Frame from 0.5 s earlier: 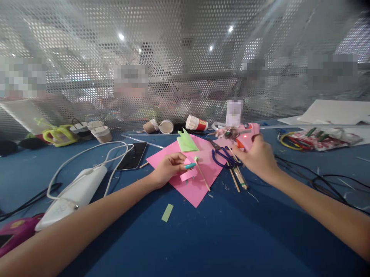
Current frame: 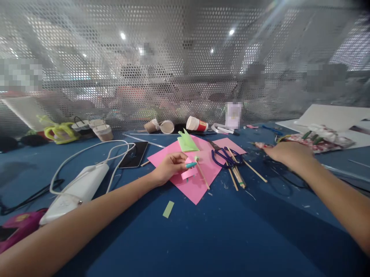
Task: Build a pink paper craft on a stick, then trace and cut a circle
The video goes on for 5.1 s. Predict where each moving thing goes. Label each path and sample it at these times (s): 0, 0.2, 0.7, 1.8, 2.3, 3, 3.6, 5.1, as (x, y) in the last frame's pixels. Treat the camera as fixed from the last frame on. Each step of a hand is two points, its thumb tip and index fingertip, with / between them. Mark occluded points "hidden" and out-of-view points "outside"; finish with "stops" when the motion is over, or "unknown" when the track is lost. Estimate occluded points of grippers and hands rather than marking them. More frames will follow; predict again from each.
pink hot glue gun: (255, 143) (262, 147) (278, 156) stops
curled pink paper strip: (188, 173) (189, 172) (187, 166) (186, 166) (187, 170) (189, 171) (189, 177) (188, 172)
wooden stick with green paper tip: (203, 175) (203, 175) (203, 177) (254, 122) (214, 149) (206, 148) (202, 153) (202, 156)
left hand: (193, 166)/(188, 163) (193, 165)/(187, 162) (189, 159)/(185, 158) (189, 158)/(186, 159) (191, 163)/(186, 162) (193, 164)/(189, 163) (193, 171)/(191, 168) (191, 166)/(187, 163)

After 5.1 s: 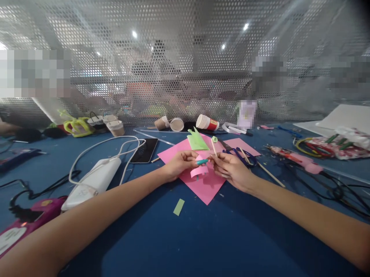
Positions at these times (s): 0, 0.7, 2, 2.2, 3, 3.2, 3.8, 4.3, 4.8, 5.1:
wooden stick with green paper tip: (216, 155) (214, 160) (212, 165) (212, 165) (212, 165) stops
right hand: (212, 155)/(212, 162) (212, 160)/(215, 169) (210, 164)/(214, 173) stops

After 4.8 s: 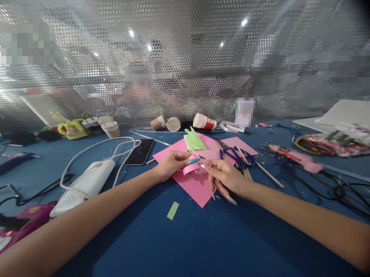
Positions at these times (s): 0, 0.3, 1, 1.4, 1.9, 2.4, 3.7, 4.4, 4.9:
curled pink paper strip: (191, 168) (192, 167) (196, 157) (196, 158) (196, 158) stops

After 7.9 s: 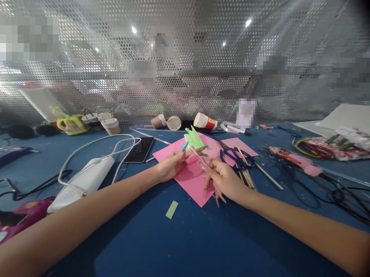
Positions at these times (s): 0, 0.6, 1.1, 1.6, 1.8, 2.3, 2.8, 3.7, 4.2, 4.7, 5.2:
curled pink paper strip: (194, 159) (194, 159) (194, 159) (196, 158) (218, 146) (213, 154) (205, 156) (214, 157) (215, 153) (208, 158) (209, 155)
wooden stick with green paper tip: (205, 165) (206, 165) (205, 165) (209, 161) (212, 161) (208, 165) (203, 169) (202, 173) (202, 174) (204, 174) (202, 165)
left hand: (188, 150)/(202, 159) (190, 148)/(204, 156) (186, 143)/(203, 151) (185, 145)/(197, 154) (187, 145)/(194, 153) (194, 152)/(198, 152) (195, 151)/(195, 154) (204, 158)/(204, 160) (204, 158)/(204, 162) (207, 162)/(209, 157) (197, 153)/(197, 150)
right hand: (201, 166)/(207, 173) (201, 165)/(207, 171) (200, 167)/(208, 173) (208, 160)/(208, 168) (210, 157)/(208, 166) (205, 161)/(203, 173) (199, 164)/(200, 176) (205, 163)/(212, 156) (215, 153)/(213, 151) (206, 155)/(200, 155) (207, 162)/(212, 159)

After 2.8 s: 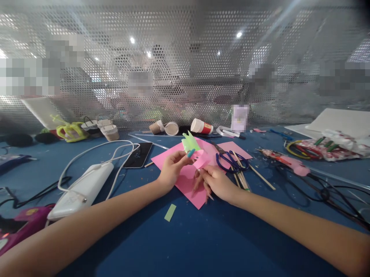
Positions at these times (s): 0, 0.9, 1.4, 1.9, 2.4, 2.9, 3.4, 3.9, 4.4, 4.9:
curled pink paper strip: (202, 159) (210, 160) (211, 156) (205, 162) (206, 159) (197, 160) (201, 159) stops
wooden stick with green paper tip: (199, 172) (199, 176) (198, 176) (201, 177) (199, 168) (199, 171) (201, 168) (204, 165) stops
left hand: (192, 155)/(192, 158) (200, 162)/(201, 164) (200, 162)/(200, 165) (203, 165)/(205, 160) (194, 157)/(194, 154) (197, 164)/(195, 157) (195, 165)/(189, 160) (189, 158)/(189, 151) (190, 168)/(190, 152) (195, 181)/(198, 165)
right hand: (196, 168)/(197, 179) (201, 166)/(208, 159) (210, 156)/(209, 155) (202, 159)/(197, 159) (204, 165)/(208, 162) (195, 174)/(199, 182) (198, 170)/(201, 178) (200, 166)/(203, 174) (200, 166)/(203, 173) (201, 165)/(207, 173)

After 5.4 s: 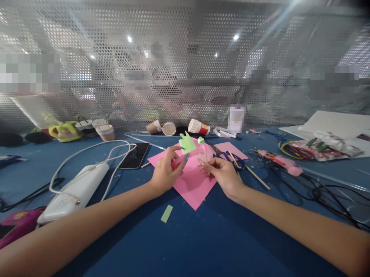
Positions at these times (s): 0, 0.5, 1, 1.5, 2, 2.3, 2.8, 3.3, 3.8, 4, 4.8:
curled pink paper strip: (205, 153) (206, 152) (206, 153) (205, 156) (203, 156) (204, 158) (202, 161) (205, 156) (207, 155) (205, 156) (199, 155)
left hand: (185, 160)/(183, 152) (182, 159)/(182, 162) (200, 188)/(208, 179) (198, 187)/(205, 184) (204, 203)/(215, 201) (202, 196)/(211, 191) (203, 188)/(210, 183) (200, 176)/(201, 173) (190, 177)/(197, 177) (192, 175)/(195, 178) (192, 172)/(195, 178)
right hand: (202, 161)/(207, 170) (204, 161)/(210, 169) (203, 162)/(209, 168) (200, 164)/(209, 170) (199, 166)/(205, 169) (200, 165)/(199, 168) (198, 169)/(198, 172) (199, 167)/(205, 171) (200, 165)/(207, 169) (199, 168)/(209, 168) (199, 160)/(201, 167)

